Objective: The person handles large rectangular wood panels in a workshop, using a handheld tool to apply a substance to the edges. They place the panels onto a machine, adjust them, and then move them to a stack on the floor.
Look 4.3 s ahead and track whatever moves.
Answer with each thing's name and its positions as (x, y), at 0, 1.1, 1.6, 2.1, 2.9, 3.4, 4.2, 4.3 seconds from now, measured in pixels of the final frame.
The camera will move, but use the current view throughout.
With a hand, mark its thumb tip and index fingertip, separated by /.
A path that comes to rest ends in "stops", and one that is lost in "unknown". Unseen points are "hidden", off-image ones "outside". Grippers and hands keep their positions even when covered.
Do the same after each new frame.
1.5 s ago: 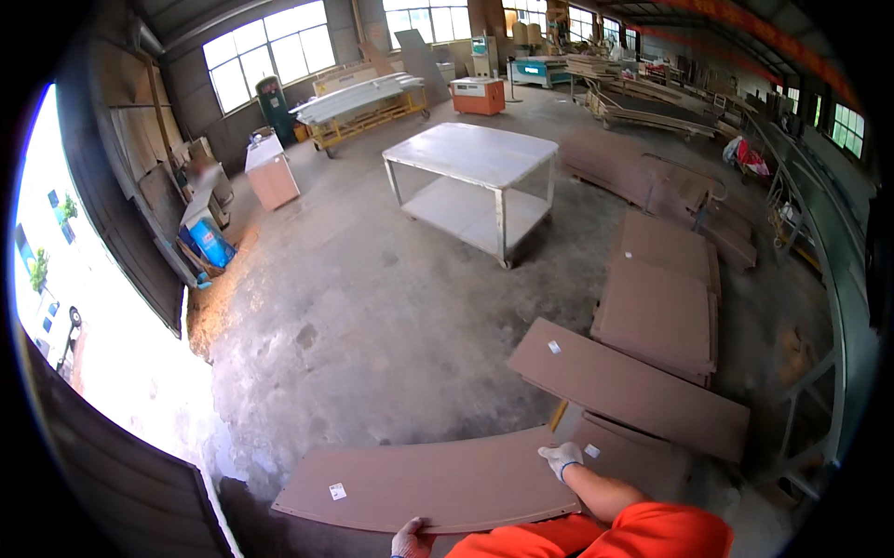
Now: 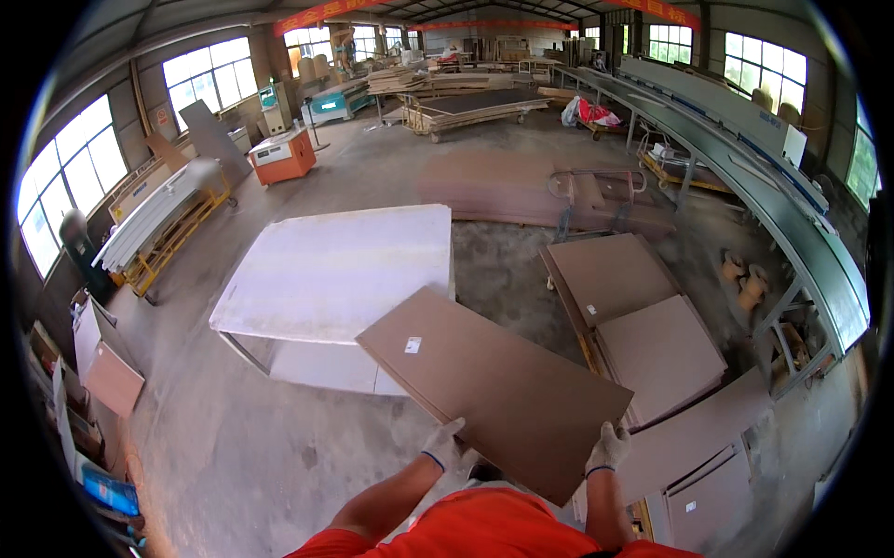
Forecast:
long brown wood panel with white label: (496, 391) (422, 272) (422, 272) (422, 272) hidden hidden hidden hidden
left hand: (462, 424)/(465, 418) (398, 447)/(393, 437) (487, 492)/(479, 482) outside/(589, 549) (736, 550)/(728, 547) (790, 479)/(783, 477) (822, 427)/(817, 429) (827, 419)/(822, 421)
right hand: (606, 421)/(606, 417) (526, 543)/(526, 549) outside unknown

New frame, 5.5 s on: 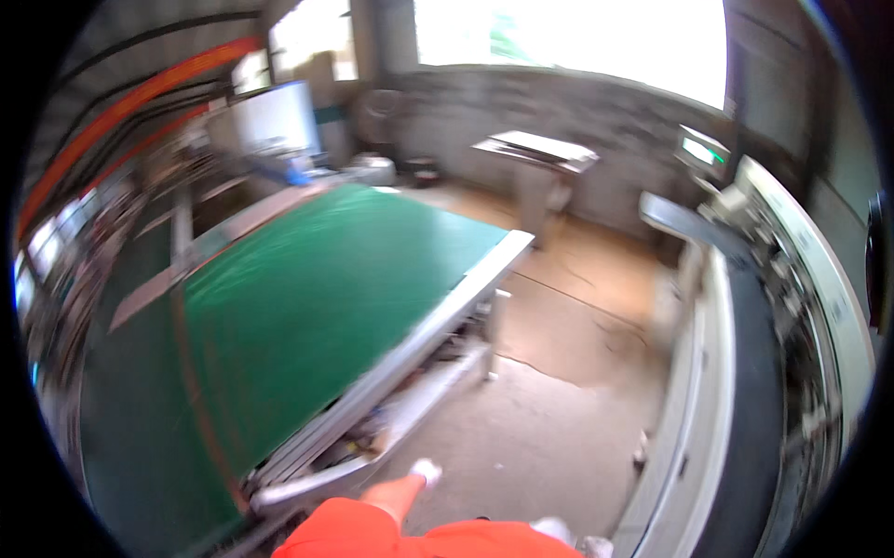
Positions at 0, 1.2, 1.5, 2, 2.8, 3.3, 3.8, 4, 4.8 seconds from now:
blue air blow gun with hose: hidden (724, 251) (725, 248) (730, 277) (604, 171) (645, 195) (718, 235) stops
grooved wood panel with white label: (542, 144) (542, 144) (542, 144) (542, 144) (567, 165) (605, 191) (678, 218) (692, 238) (705, 238)
left hand: (435, 479)/(426, 480) (562, 270)/(562, 272) (577, 255)/(575, 256) (556, 245)/(552, 248) (582, 192)/(583, 193) (575, 193)/(577, 195) (658, 246)/(658, 247) (648, 243)/(647, 245) (670, 252)/(669, 257)
right hand: (579, 542)/(581, 543) (692, 284)/(703, 292) (712, 267)/(727, 275) (730, 295)/(731, 299) (608, 189)/(604, 192) (637, 211)/(635, 216) (712, 253)/(712, 258) (710, 260)/(712, 264) (716, 259)/(717, 264)

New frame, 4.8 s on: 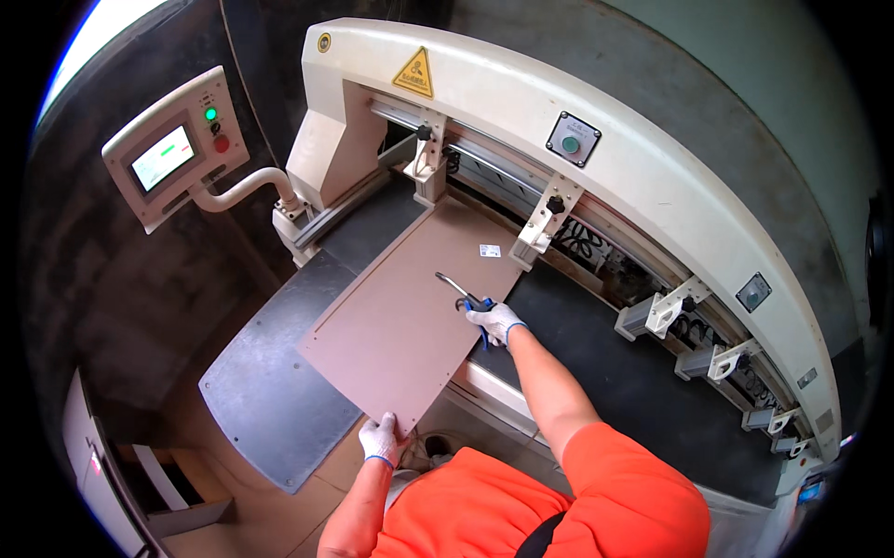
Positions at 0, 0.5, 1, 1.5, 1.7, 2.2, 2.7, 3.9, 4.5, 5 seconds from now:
blue air blow gun with hose: (479, 307) (573, 251) (484, 334) (397, 474) (373, 480) (252, 540) (200, 544) (675, 441) (674, 508) (693, 477)
grooved wood panel with red and white labels: (103, 495) (103, 495) (103, 495) (103, 495) (103, 495) hidden hidden (644, 542) (674, 536) (700, 477)
left hand: (389, 413)/(395, 416) (381, 413)/(391, 423) (363, 460)/(372, 469) (346, 476)/(350, 485) (279, 483)/(284, 481) (144, 528)/(150, 518) outside outside/(400, 547) (553, 554)/(549, 549) (571, 511)/(566, 508)
right hand: (467, 315)/(476, 317) (553, 256)/(567, 253) (477, 339)/(492, 338) (416, 469)/(426, 460) (395, 473)/(406, 463) (294, 524)/(311, 519) (233, 522)/(233, 520) (648, 433)/(644, 434) (651, 502)/(649, 501) (667, 473)/(661, 475)

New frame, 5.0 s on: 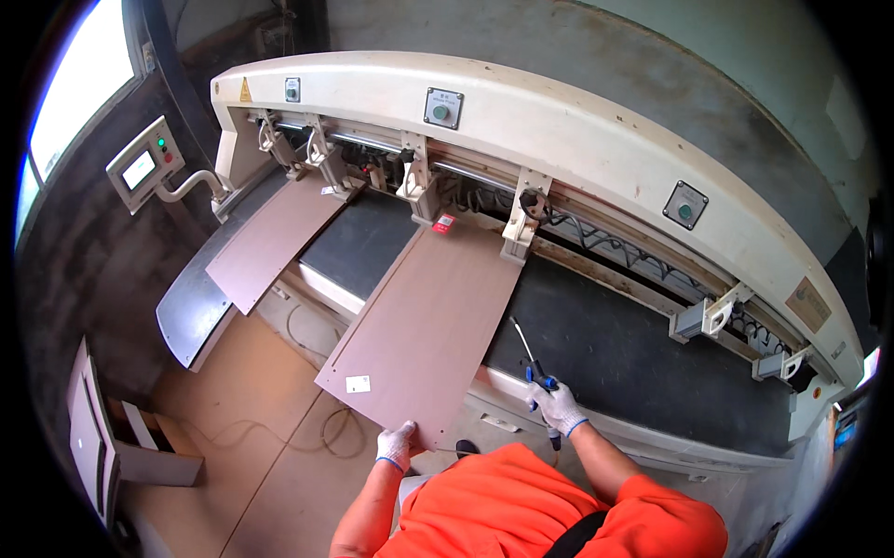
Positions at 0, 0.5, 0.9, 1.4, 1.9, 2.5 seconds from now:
blue air blow gun with hose: (542, 382) (530, 382) (528, 385) (583, 359) (594, 356) (623, 341)
right hand: (530, 386)/(532, 393) (521, 389)/(531, 388) (520, 390)/(531, 391) (571, 366)/(574, 370) (579, 358)/(582, 363) (609, 340)/(609, 345)

